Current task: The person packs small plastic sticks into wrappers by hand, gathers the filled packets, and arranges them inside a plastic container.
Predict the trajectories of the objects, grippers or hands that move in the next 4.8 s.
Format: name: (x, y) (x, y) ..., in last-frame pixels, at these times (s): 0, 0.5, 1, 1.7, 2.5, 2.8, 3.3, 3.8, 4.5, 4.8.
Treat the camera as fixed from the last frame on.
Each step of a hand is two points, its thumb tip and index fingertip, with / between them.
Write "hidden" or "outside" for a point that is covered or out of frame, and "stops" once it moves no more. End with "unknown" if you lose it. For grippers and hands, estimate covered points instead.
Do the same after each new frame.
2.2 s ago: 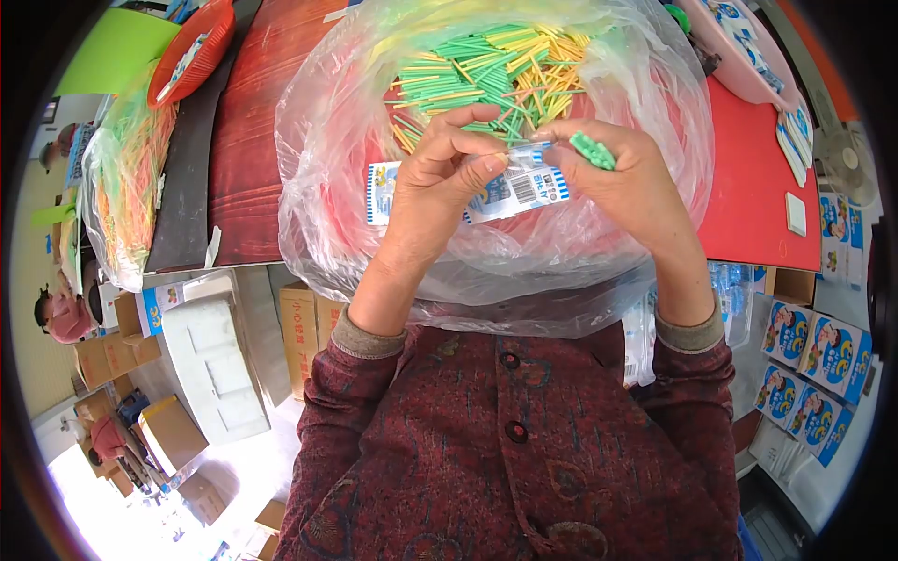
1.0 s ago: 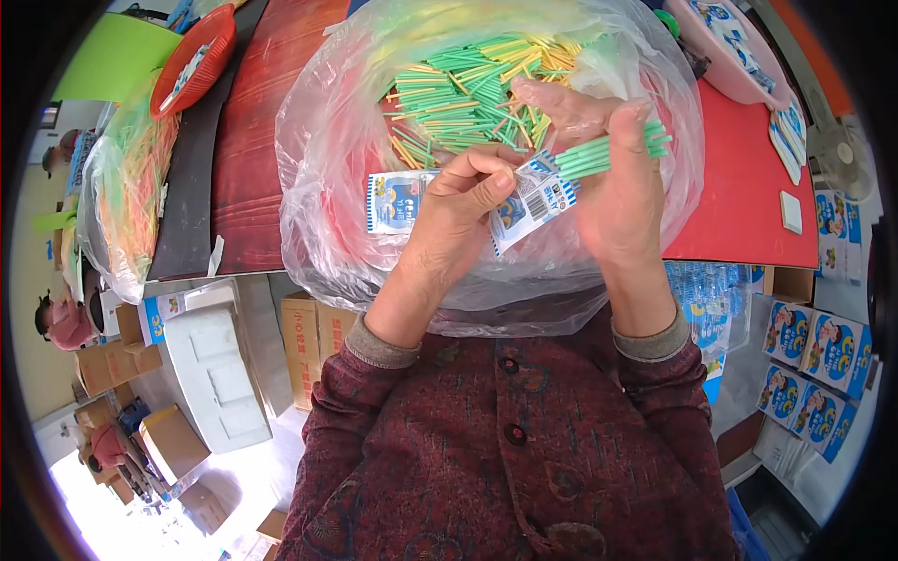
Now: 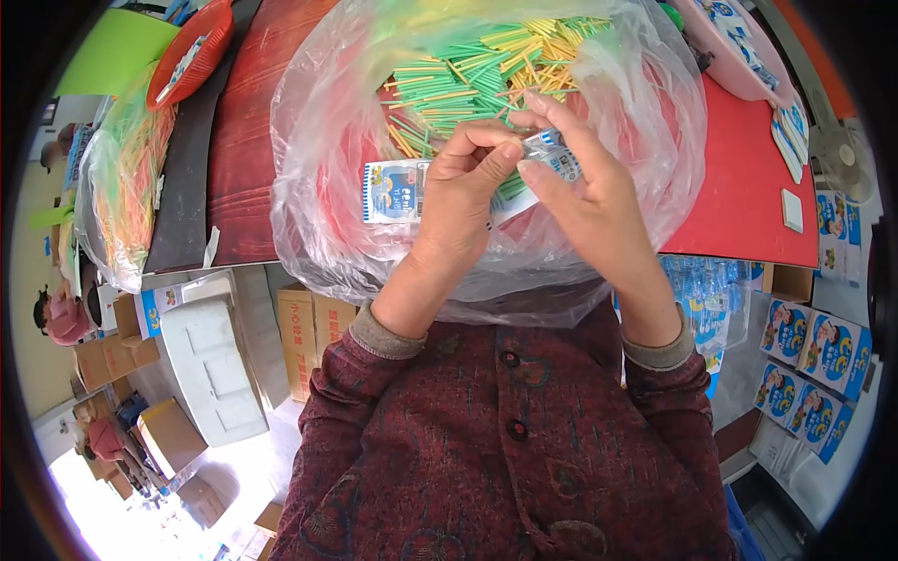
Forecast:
blue and white wrapper: (535, 174) (539, 142) (572, 132) (664, 56) stops
bunch of green sticks: (559, 160) (534, 164) (567, 152) hidden hidden hidden hidden hidden hidden hidden
blue and white wrapper: (397, 191) (397, 191) (397, 191) (428, 183) (422, 189) (452, 167) (459, 202) (439, 197) (432, 186) (434, 183)
left hand: (511, 149)/(510, 144) (527, 155)/(526, 131) (548, 167)/(544, 122) (424, 184)/(417, 156) (409, 170)/(404, 167) (436, 169)/(427, 145) (448, 199)/(448, 175) (428, 202)/(419, 195) (424, 193)/(414, 187) (423, 190)/(413, 186)
right hand: (540, 158)/(544, 92) (566, 143)/(556, 109) (581, 156)/(572, 139) (666, 57)/(669, 68) (502, 153)/(493, 140) (471, 174)/(467, 171) (479, 179)/(484, 183) (462, 169)/(482, 167) (452, 139)/(452, 121) (446, 119)/(460, 105)

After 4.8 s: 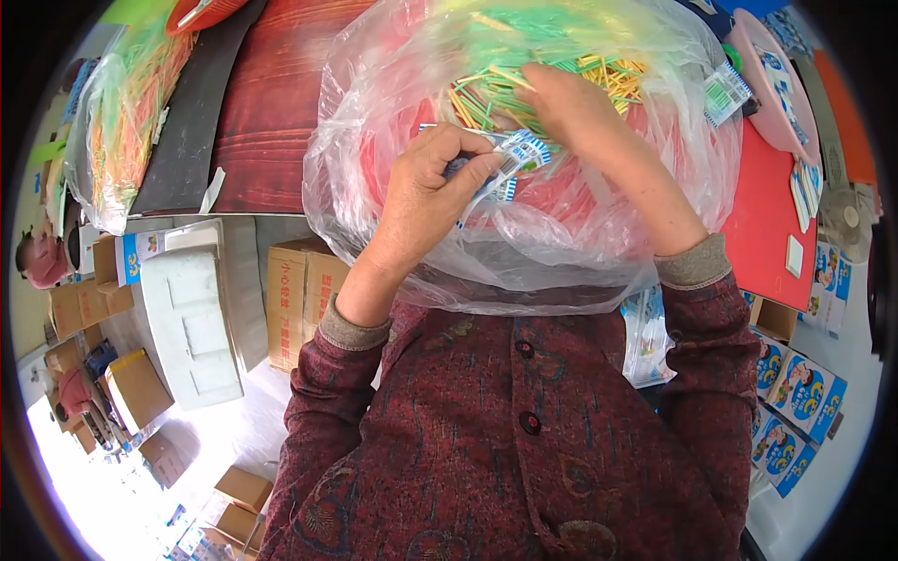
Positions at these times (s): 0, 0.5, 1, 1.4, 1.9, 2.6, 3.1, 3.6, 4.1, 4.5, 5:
blue and white wrapper: (505, 160) (514, 153) (590, 135) (578, 125) (558, 101) (565, 126) (456, 102) (438, 121) (471, 132) (549, 143) (589, 168)
bunch of green and yellow sticks: (516, 80) (555, 61) hidden hidden hidden (629, 95) (632, 68) (610, 77) (590, 85) (615, 100) (639, 122)
left hand: (494, 165)/(484, 158) (506, 155)/(499, 150) (579, 114)/(578, 122) (564, 103)/(578, 112) (534, 73)/(553, 62) (545, 105)/(578, 85) (417, 68)/(463, 30) (412, 94)/(449, 74) (454, 103)/(473, 105) (522, 129)/(527, 134) (575, 162)/(575, 153)
right hand: (519, 97)/(534, 88) (546, 76)/(545, 88) (552, 155)/(542, 133) (549, 137)/(543, 149) (564, 106)/(553, 75) (622, 72)/(604, 60) (606, 70)/(588, 78) (545, 127)/(560, 120) (571, 95)/(568, 98) (596, 105)/(582, 116) (609, 121)/(598, 142)

